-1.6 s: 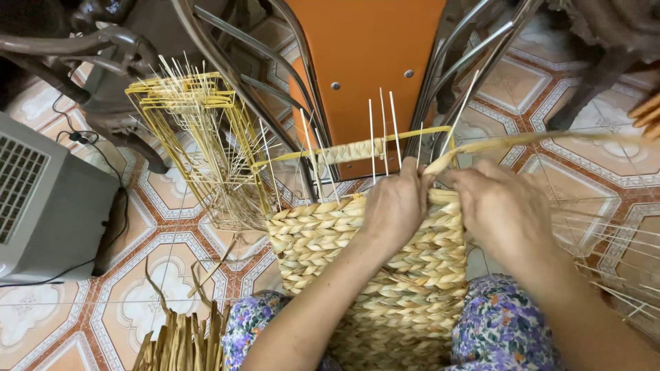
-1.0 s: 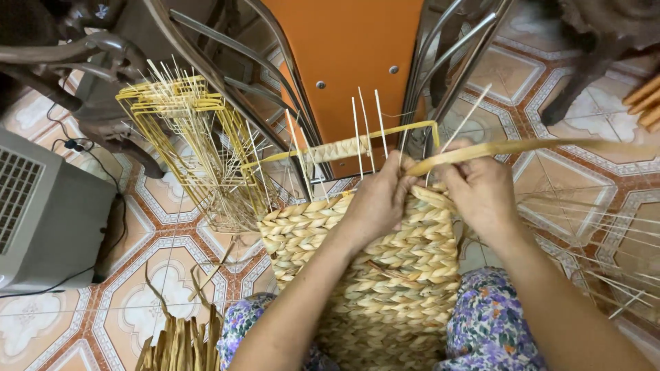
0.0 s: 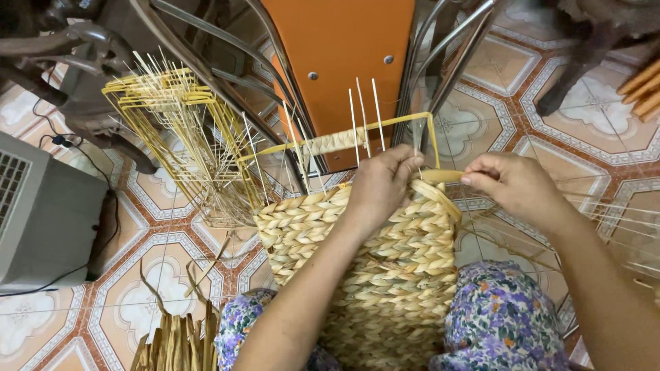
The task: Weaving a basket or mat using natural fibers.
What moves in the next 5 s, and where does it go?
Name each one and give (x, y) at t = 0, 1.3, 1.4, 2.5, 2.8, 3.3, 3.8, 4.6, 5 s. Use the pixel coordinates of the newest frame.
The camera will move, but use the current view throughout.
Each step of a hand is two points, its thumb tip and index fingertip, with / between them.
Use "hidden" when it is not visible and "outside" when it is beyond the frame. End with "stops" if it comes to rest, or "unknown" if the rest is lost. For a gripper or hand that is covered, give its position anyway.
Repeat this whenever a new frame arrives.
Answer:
woven basket panel on yellow wire frame: (363, 258) (365, 260) (365, 257) (372, 256) (384, 258) (376, 257) (369, 253) (366, 253) (363, 257)
long dried fiber strand: (454, 176) (456, 94) (457, 97) (501, 151) (544, 140) (589, 123) (577, 144) (567, 194) (525, 226)
shorter dried fiber strand: (450, 206) (467, 191) (471, 189) (509, 208) (509, 208) (509, 208) (478, 190) (434, 165) (406, 184)
left hand: (425, 159)/(423, 165) (439, 175)/(424, 166) (437, 170)/(424, 161) (403, 151)/(413, 144) (404, 166)/(388, 141) (445, 155)/(441, 155) (444, 163)/(437, 163) (421, 146)/(410, 142) (392, 246)/(403, 245)
right hand: (469, 183)/(467, 182) (465, 152)/(453, 140) (470, 135)/(461, 121) (514, 130)/(503, 133) (628, 116)/(621, 114) (503, 155)/(497, 139) (446, 165)/(444, 157) (443, 172)/(443, 152) (435, 171)/(427, 149)

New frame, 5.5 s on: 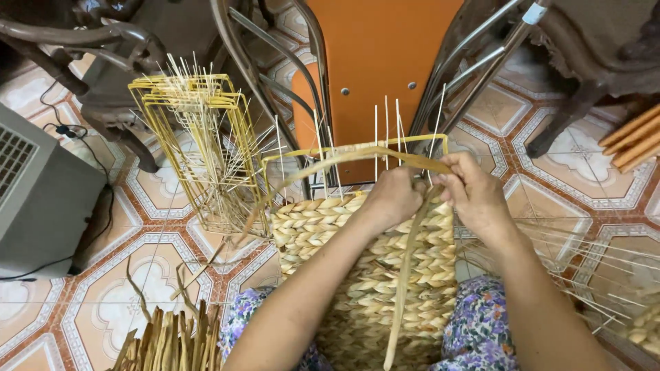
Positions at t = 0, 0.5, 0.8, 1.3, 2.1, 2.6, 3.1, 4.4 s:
long dried fiber strand: (335, 159) (344, 176) (309, 218) (301, 228) hidden hidden (384, 187) (242, 274)
shorter dried fiber strand: (405, 268) (400, 285) (401, 268) (430, 200) (485, 74) (407, 199) hidden (385, 203)
left hand: (419, 186)/(420, 179) (440, 181)/(450, 161) (389, 191)/(386, 171) (408, 223)/(393, 210) (417, 181)/(417, 176) (376, 195)/(375, 184) (374, 196)/(371, 187) (370, 198)/(360, 191)
right hand: (444, 174)/(444, 165) (439, 180)/(433, 176) (433, 178)/(434, 171) (464, 165)/(462, 159) (432, 174)/(424, 169) (419, 178)/(419, 174) (407, 194)/(404, 180) (405, 180)/(409, 175)

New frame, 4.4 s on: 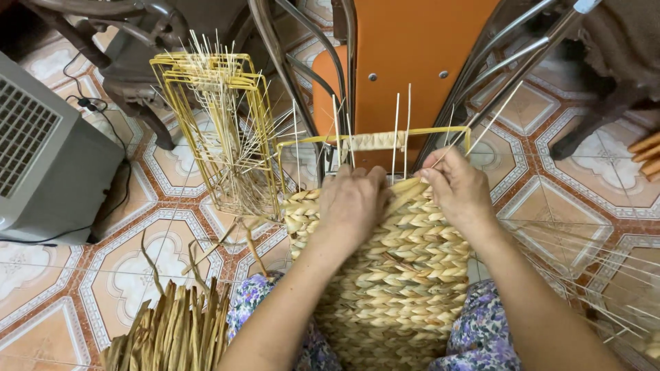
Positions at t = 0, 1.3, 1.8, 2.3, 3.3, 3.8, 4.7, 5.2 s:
woven basket panel on yellow wire frame: (379, 251) (371, 216) (360, 221) (404, 265) (376, 251) stops
long dried fiber strand: (256, 253) (350, 148) (343, 153) (336, 161) (320, 180) (289, 231) (265, 247) (281, 251)
shorter dried fiber strand: (404, 194) hidden hidden hidden (395, 163) (388, 127) (374, 136) (368, 140)
left hand: (390, 187)/(380, 179) (415, 179)/(409, 183) (399, 190)/(391, 188) (390, 208)/(387, 194) (382, 166)/(385, 169) (347, 168)/(365, 172) (358, 203)/(357, 189) (361, 207)/(359, 188)

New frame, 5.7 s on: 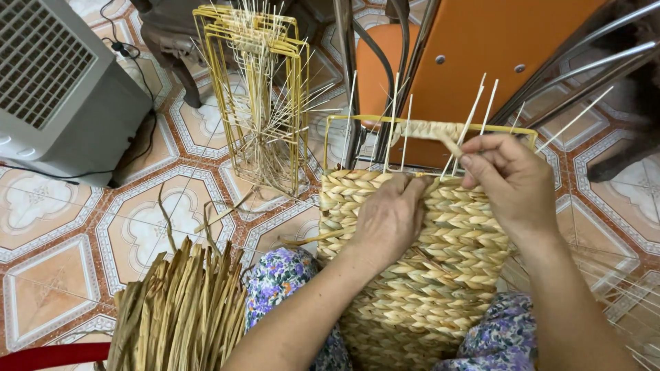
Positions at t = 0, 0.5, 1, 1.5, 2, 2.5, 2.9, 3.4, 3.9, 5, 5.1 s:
woven basket panel on yellow wire frame: (415, 245) (415, 244) (415, 245) (415, 248) (416, 248) (417, 246) (429, 246) (429, 246) (430, 250) (434, 238) (427, 234)
long dried fiber strand: (322, 237) (327, 235) (327, 236) (323, 240) (332, 239) (347, 222) (431, 196) (426, 196) (426, 201) (430, 199) (428, 195)
shorter dried fiber strand: (451, 145) (439, 187) (442, 193) (444, 197) (446, 201) (434, 189) (425, 179) hidden hidden (414, 195) (411, 201)
left hand: (418, 204)/(423, 185) (420, 215)/(426, 196) (419, 215)/(422, 190) (423, 216)/(426, 181) (427, 219)/(429, 180) (422, 214)/(430, 179) (422, 210)/(431, 182) (404, 200)/(412, 178) (407, 192)/(410, 184) (406, 203)/(404, 173) (413, 199)/(418, 177)
right hand: (471, 155)/(469, 145) (455, 184)/(462, 186) (440, 195)/(443, 182) (448, 183)/(455, 174) (462, 160)/(446, 160) (422, 178)/(420, 184) (424, 163)/(407, 178) (416, 188)/(401, 186) (417, 196)/(405, 199) (567, 128)/(558, 132) (612, 145)/(599, 150)

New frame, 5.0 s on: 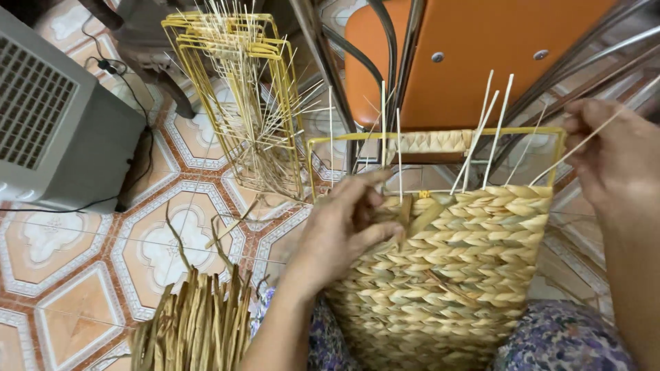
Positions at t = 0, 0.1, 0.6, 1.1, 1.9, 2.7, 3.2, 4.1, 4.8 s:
woven basket panel on yellow wire frame: (431, 266) (421, 266) (414, 272) (409, 269) (407, 269) (416, 266) (414, 270) (415, 271) (425, 273)
long dried fiber strand: (423, 220) (418, 218) (408, 225) (395, 218) (291, 127) hidden hidden hidden (374, 209)
shorter dried fiber strand: (404, 216) (399, 227) (389, 211) (379, 198) hidden (396, 225) (388, 196) (382, 162) hidden
left hand: (395, 227)/(391, 190) (401, 225)/(406, 197) (390, 207)/(387, 210) (351, 202)/(344, 200) (380, 200)/(372, 189) (359, 202)/(349, 192) (369, 206)/(371, 193) (383, 203)/(376, 200) (354, 199)/(346, 191)
right hand: (585, 110)/(574, 116) (644, 132)/(627, 140) (452, 196)/(463, 158) (456, 184)/(465, 147) (410, 186)/(413, 183) (400, 184)/(400, 175) (410, 182)/(406, 172) (398, 172)/(393, 168) (394, 184)/(396, 179)

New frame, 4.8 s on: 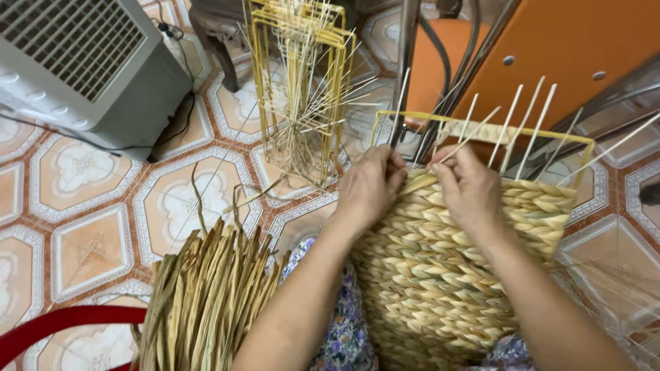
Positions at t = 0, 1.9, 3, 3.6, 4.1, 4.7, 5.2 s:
long dried fiber strand: (415, 184) hidden hidden hidden (346, 166) (302, 148) (295, 174)
pale dried fiber strand: hidden outside (298, 179) (286, 189) (288, 219) (384, 188) (295, 182)
left hand: (399, 172)/(393, 163) (27, 197)/(41, 175) (422, 166)/(418, 157) (387, 177)/(396, 157) (404, 162)/(399, 160) (378, 163)/(366, 159) (383, 174)/(382, 159)

